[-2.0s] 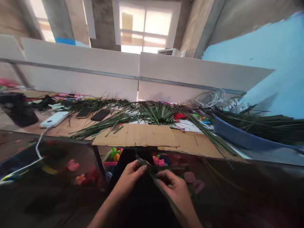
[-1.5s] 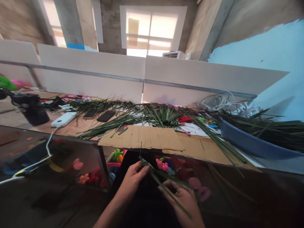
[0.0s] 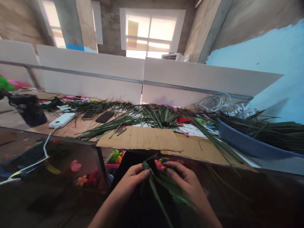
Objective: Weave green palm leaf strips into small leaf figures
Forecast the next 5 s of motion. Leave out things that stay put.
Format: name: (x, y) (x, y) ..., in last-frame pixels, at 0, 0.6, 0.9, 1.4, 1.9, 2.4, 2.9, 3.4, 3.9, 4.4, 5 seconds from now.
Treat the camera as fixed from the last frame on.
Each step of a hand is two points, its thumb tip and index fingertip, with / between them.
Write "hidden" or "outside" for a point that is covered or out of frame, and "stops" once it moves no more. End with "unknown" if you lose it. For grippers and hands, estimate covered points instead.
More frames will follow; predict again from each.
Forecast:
green woven palm leaf figure: (151, 170) (153, 169) (153, 170) (154, 169) (149, 165) (150, 167) (151, 167) (151, 168) (155, 169) (158, 175) (158, 177)
left hand: (151, 171)/(156, 172) (155, 175)/(161, 175) (154, 173)/(158, 168) (154, 169)/(154, 172) (145, 157)/(146, 157) (144, 160)/(146, 157) (139, 159)/(143, 157) (147, 166)/(148, 168) (151, 168)/(152, 169) (154, 173)/(156, 177) (153, 177)/(157, 181)
right hand: (167, 169)/(162, 166) (157, 159)/(157, 164) (156, 159)/(156, 164) (155, 158)/(157, 164) (158, 158)/(154, 162) (154, 169)/(151, 169) (157, 174)/(153, 169) (157, 173)/(153, 168) (161, 172)/(157, 168) (161, 174)/(158, 174) (162, 177)/(161, 180)

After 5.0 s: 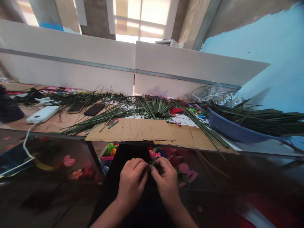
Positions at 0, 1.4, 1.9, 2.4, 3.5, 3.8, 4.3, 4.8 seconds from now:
green woven palm leaf figure: (150, 167) (152, 165) (147, 165) (145, 165) (148, 166) (147, 165) (146, 163) (146, 163)
left hand: (145, 168)/(149, 171) (144, 169)/(149, 169) (141, 163)/(143, 164) (140, 159)/(140, 162) (144, 167)/(148, 167) (143, 163)/(144, 167) stops

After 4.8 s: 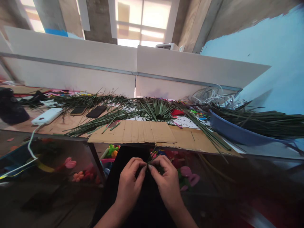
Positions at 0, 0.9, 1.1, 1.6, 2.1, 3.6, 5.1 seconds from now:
green woven palm leaf figure: (148, 165) (148, 167) (148, 169) (149, 169) (148, 170) (153, 174) (148, 167)
left hand: (144, 166)/(147, 170) (145, 167)/(148, 170) (146, 167)/(148, 171) (146, 168)/(149, 170) (146, 168)/(149, 172) (149, 174)/(149, 180) (142, 166)/(144, 166)
right hand: (152, 165)/(151, 169) (152, 167)/(152, 171) (153, 167)/(154, 172) (152, 168)/(154, 172) (152, 168)/(153, 172) (159, 161)/(159, 162) (154, 165)/(153, 167)

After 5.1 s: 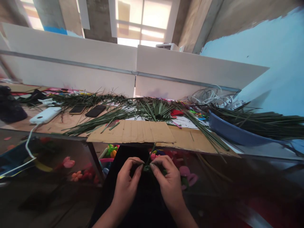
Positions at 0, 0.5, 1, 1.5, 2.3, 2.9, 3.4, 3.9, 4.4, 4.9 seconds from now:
green woven palm leaf figure: (147, 167) (152, 175) (152, 177) (150, 179) (148, 185) (148, 187) (147, 193) (146, 195) (148, 196) (149, 198)
left hand: (142, 166)/(143, 165) (146, 167)/(144, 175) (147, 171)/(147, 175) (150, 180)/(150, 184) (151, 180)/(147, 182) (148, 186)/(148, 187) (142, 187)/(143, 186) (138, 193)/(144, 189) (145, 193)/(145, 193) (147, 190)/(146, 187)
right hand: (153, 164)/(152, 167) (157, 166)/(156, 167) (159, 170)/(161, 165) (155, 177)/(152, 178) (153, 181)/(149, 180) (154, 182)/(147, 183) (151, 186)/(145, 186) (151, 187)/(148, 192) (151, 186)/(150, 192) (151, 185)/(150, 192)

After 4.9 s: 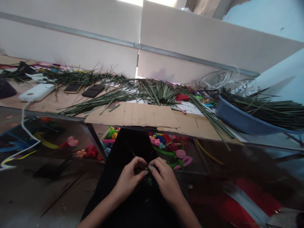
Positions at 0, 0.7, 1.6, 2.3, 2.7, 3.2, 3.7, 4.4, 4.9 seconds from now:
green woven palm leaf figure: (149, 177) (149, 175) (148, 170) (145, 177) (143, 181) (143, 180) (143, 180) (141, 181) (144, 181)
left hand: (148, 171)/(147, 168) (143, 165)/(144, 168) (137, 162)/(135, 167) (144, 162)/(141, 167) (144, 165)/(141, 169) (140, 163)/(139, 169) (140, 165)/(137, 170) stops
right hand: (151, 166)/(150, 172) (155, 168)/(153, 170) (163, 169)/(163, 172) (159, 170)/(158, 174) (153, 179)/(149, 182) (154, 176)/(148, 176) (154, 175)/(149, 175) (153, 176)/(151, 177) (154, 169)/(155, 169)

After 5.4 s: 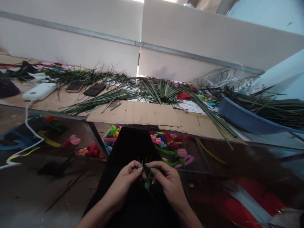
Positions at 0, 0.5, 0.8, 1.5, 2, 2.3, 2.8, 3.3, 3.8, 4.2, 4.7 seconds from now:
left hand: (145, 167)/(143, 172) (148, 171)/(144, 173) (149, 173)/(145, 174) (148, 174)/(146, 172) (149, 174)/(147, 172) (149, 174)/(147, 173) (150, 176)/(148, 172) (149, 174)/(148, 171) (149, 174)/(145, 172) (150, 175)/(147, 176) (149, 182)/(150, 179)
right hand: (151, 169)/(147, 168) (151, 168)/(151, 158) (151, 171)/(147, 168) (152, 173)/(150, 167) (151, 173)/(150, 170) (152, 173)/(149, 168) (152, 174)/(149, 169) (153, 173)/(151, 167) (153, 173)/(153, 164) (154, 173)/(153, 165) (148, 178)/(142, 178)

